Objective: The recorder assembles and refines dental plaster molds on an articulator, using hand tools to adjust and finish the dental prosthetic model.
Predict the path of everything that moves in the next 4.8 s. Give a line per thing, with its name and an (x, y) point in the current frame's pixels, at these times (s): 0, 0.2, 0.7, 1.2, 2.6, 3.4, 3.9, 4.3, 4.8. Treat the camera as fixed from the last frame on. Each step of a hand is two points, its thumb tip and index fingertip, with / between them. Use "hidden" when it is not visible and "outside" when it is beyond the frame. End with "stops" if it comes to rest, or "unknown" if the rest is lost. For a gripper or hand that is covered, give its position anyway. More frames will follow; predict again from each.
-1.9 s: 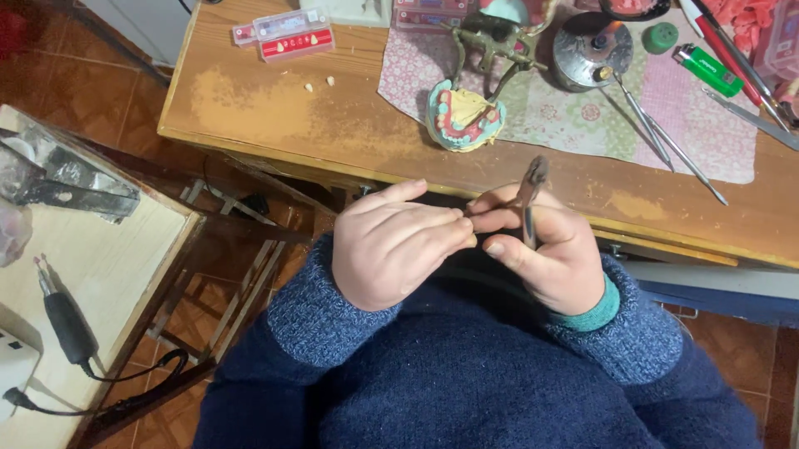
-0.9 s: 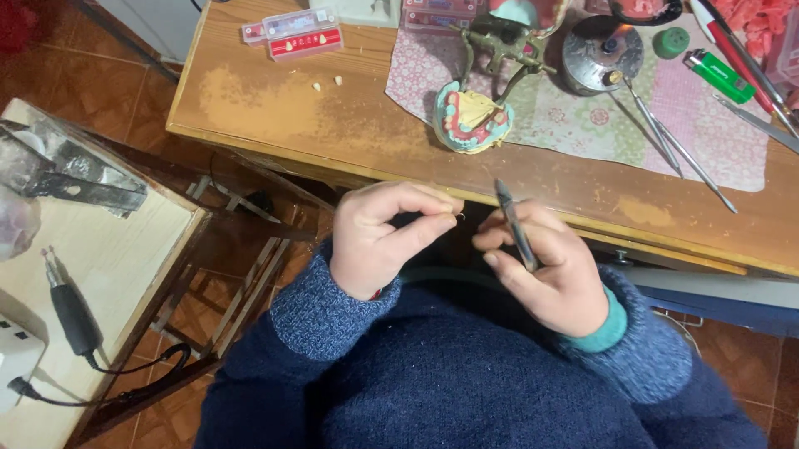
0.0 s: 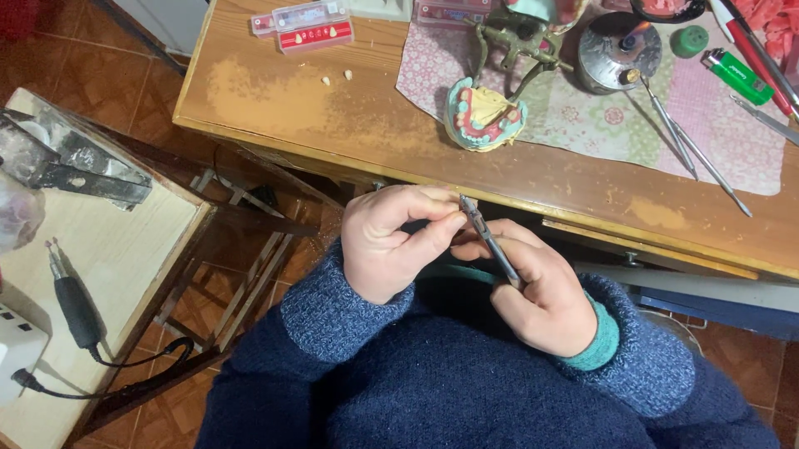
steel dental pliers: (491, 242) (491, 243) (491, 243) (496, 238) (498, 256) (543, 248) (768, 160) (778, 164) (778, 164)
small bent wire clasp: (463, 212) (463, 213) (464, 214) hidden (457, 229) (496, 235) (517, 229) (537, 224) (512, 217)
left hand: (457, 218)/(448, 211) (457, 220)/(447, 210) (457, 221)/(446, 211) (466, 236)/(468, 205) (455, 239)/(454, 233) (482, 245)/(479, 239) (483, 175)/(483, 168) (519, 214)/(521, 208) (497, 228)/(492, 219)
right hand: (509, 293)/(461, 254) (508, 289)/(466, 257) (508, 286)/(469, 260) (511, 273)/(481, 260) (522, 286)/(499, 287) (576, 280)/(556, 258) (758, 196)/(776, 199) (613, 225)/(623, 209) (527, 228)/(533, 218)

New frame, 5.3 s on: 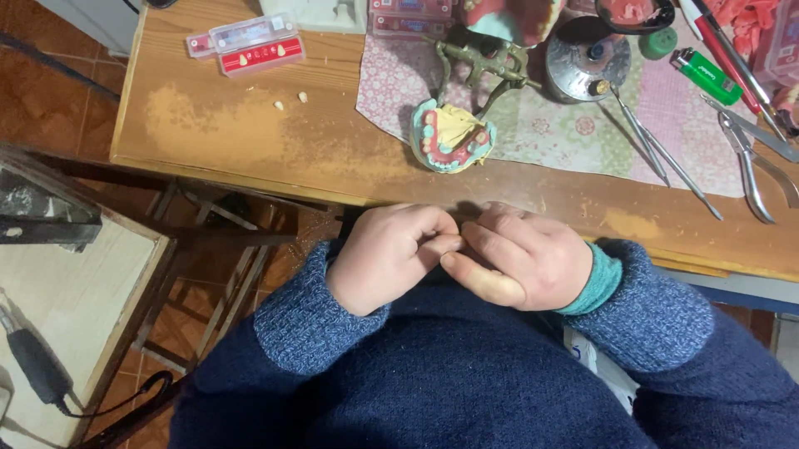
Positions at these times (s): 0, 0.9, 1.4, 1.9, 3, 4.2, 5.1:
small bent wire clasp: (459, 233) (471, 158) hidden hidden hidden hidden hidden
left hand: (455, 240)/(447, 234) (452, 173)/(442, 153) (437, 172)/(425, 146) (435, 167)/(426, 147) (429, 168)/(424, 152) (431, 157)/(430, 147) (490, 209)/(487, 201)
right hand: (464, 253)/(445, 246) (497, 159)/(495, 146) (456, 167)/(455, 151) (449, 154)/(454, 138) (452, 165)/(452, 144) (443, 153)/(440, 131) (680, 156)/(690, 158)

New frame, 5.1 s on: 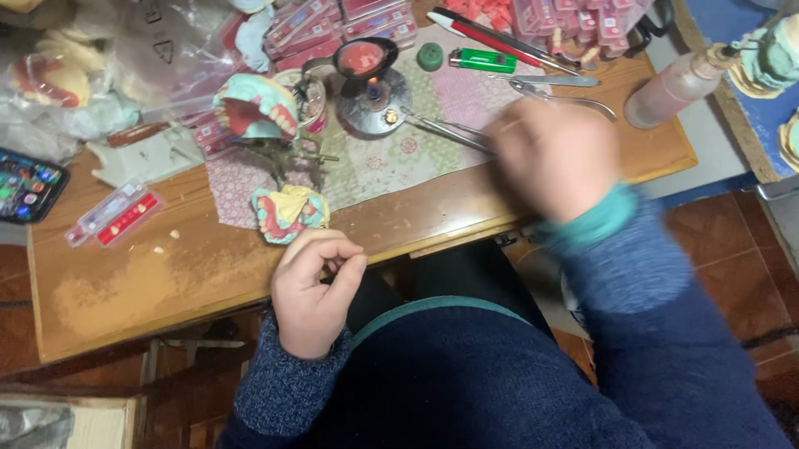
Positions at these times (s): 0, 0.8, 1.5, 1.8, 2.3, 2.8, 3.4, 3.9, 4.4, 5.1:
steel dental pliers: (562, 100) (494, 176) (387, 242) (373, 272) (406, 262) (400, 270) (405, 270) (413, 267) (412, 275) (428, 282)
left hand: (362, 258)/(355, 253) (359, 308)/(347, 305) (333, 291)/(331, 286) (375, 302)/(374, 305) (361, 298)/(362, 303) (362, 305)/(367, 307) (363, 304)/(369, 304) (378, 325)/(383, 307) (379, 303)/(371, 312) (387, 306)/(381, 318)
right hand: (487, 144)/(496, 141) (498, 211)/(486, 238) (381, 277)/(378, 272) (372, 292)/(365, 280) (429, 264)/(403, 262) (424, 264)/(404, 265) (432, 270)/(411, 269) (442, 265)/(427, 261) (436, 274)/(425, 266) (461, 284)/(443, 280)

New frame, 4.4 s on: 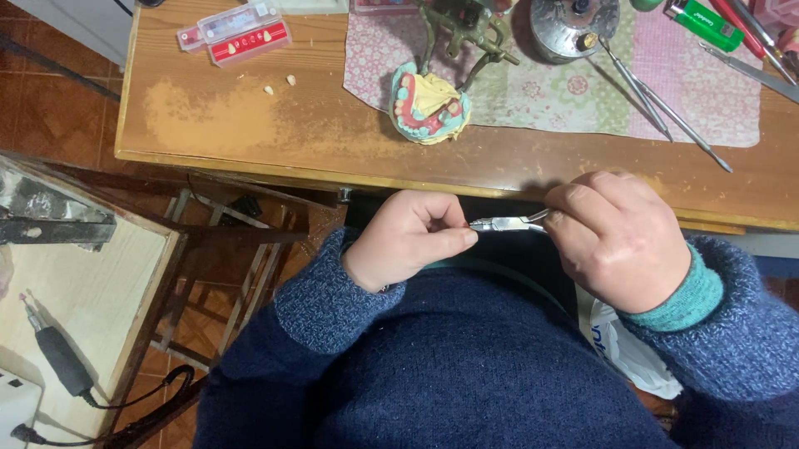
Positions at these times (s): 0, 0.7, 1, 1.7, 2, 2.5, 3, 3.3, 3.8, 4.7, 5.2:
steel dental pliers: (527, 223) (528, 238) (538, 258) (538, 284) (530, 250) (525, 253) (531, 240) (527, 240) (524, 230) (505, 214) (514, 214)
small bent wire clasp: hidden (476, 234) (484, 248) (493, 266) (495, 213) (489, 216) (494, 217) (488, 218) (484, 208) (485, 201) (485, 197)
left hand: (472, 240)/(460, 246) (480, 246)/(467, 255) (481, 257)/(468, 257) (485, 274)/(475, 268) (480, 244)/(478, 210) (467, 231)/(475, 217) (483, 229)/(475, 219) (481, 226)/(472, 218) (484, 220)/(473, 207) (476, 208)/(468, 203) (475, 199)/(470, 191)
right hand: (557, 232)/(552, 219) (567, 254)/(553, 243) (574, 280)/(561, 286) (563, 319)/(582, 328) (534, 288)/(551, 301) (535, 300)/(526, 307) (542, 283)/(494, 249) (546, 282)/(495, 260) (539, 268)/(512, 263) (518, 235)/(510, 226) (523, 242)/(511, 234)

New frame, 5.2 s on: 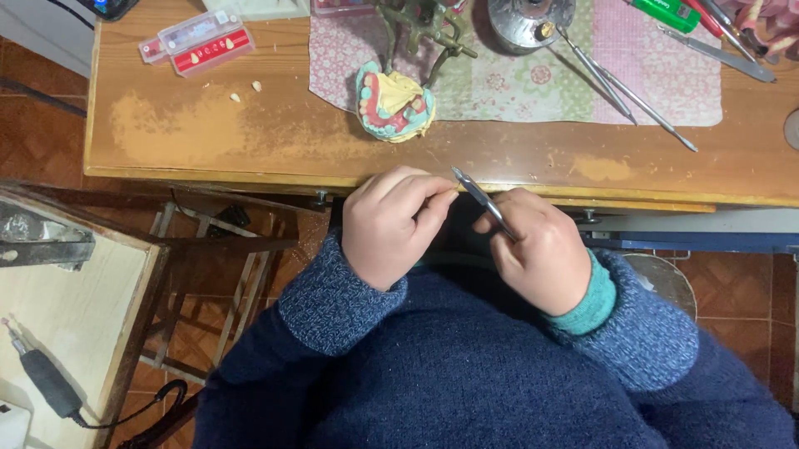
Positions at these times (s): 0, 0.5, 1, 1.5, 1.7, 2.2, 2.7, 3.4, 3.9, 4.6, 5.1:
steel dental pliers: (488, 206) (715, 77) (671, 59) stops
small bent wire clasp: (459, 191) (443, 191) (425, 183) (408, 176) (408, 157) (399, 135) hidden hidden hidden hidden hidden
left hand: (450, 194)/(444, 185) (435, 199)/(430, 194) (391, 171)/(385, 167) (395, 185)/(395, 171) (389, 179)/(384, 166) (391, 151)/(380, 126) (391, 148)/(377, 131) (391, 150)/(378, 133) (392, 149)/(382, 126) (394, 150)/(379, 135) (396, 152)/(378, 137)
right hand: (502, 234)/(489, 226) (710, 115)/(716, 128) (642, 137)/(643, 135) (422, 173)/(427, 173) (425, 154)/(428, 153) (408, 143)/(413, 134) (411, 135)/(409, 120) (417, 158)/(399, 137) (421, 156)/(403, 135) (416, 156)/(398, 131) (426, 162)/(405, 136)

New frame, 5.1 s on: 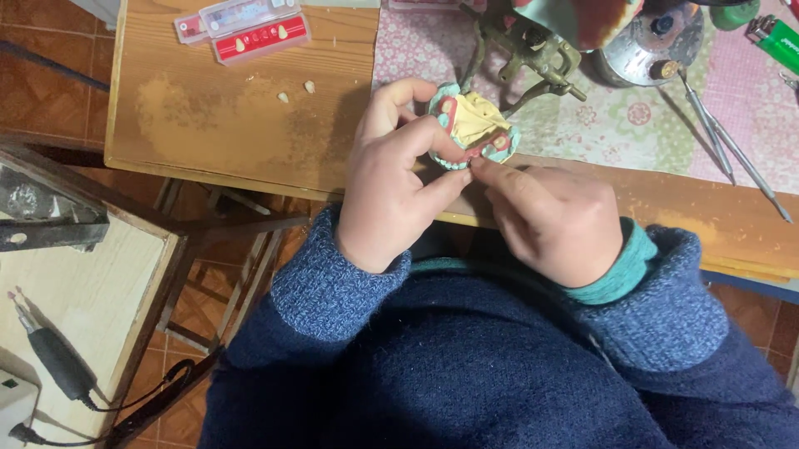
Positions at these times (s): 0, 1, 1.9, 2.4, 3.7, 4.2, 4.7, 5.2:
slim metal wax spatula: (707, 126) (707, 126) (707, 126) (703, 108) (777, 60) (766, 63) stops
left hand: (465, 176)/(448, 159) (455, 175)/(447, 154) (458, 171)/(458, 148) (452, 164)/(446, 143) stops
right hand: (499, 193)/(483, 163) (500, 193)/(470, 152) (495, 204)/(479, 150) (727, 140)/(748, 136) outside/(778, 54) outside/(757, 77) outside/(756, 66) outside/(766, 52)

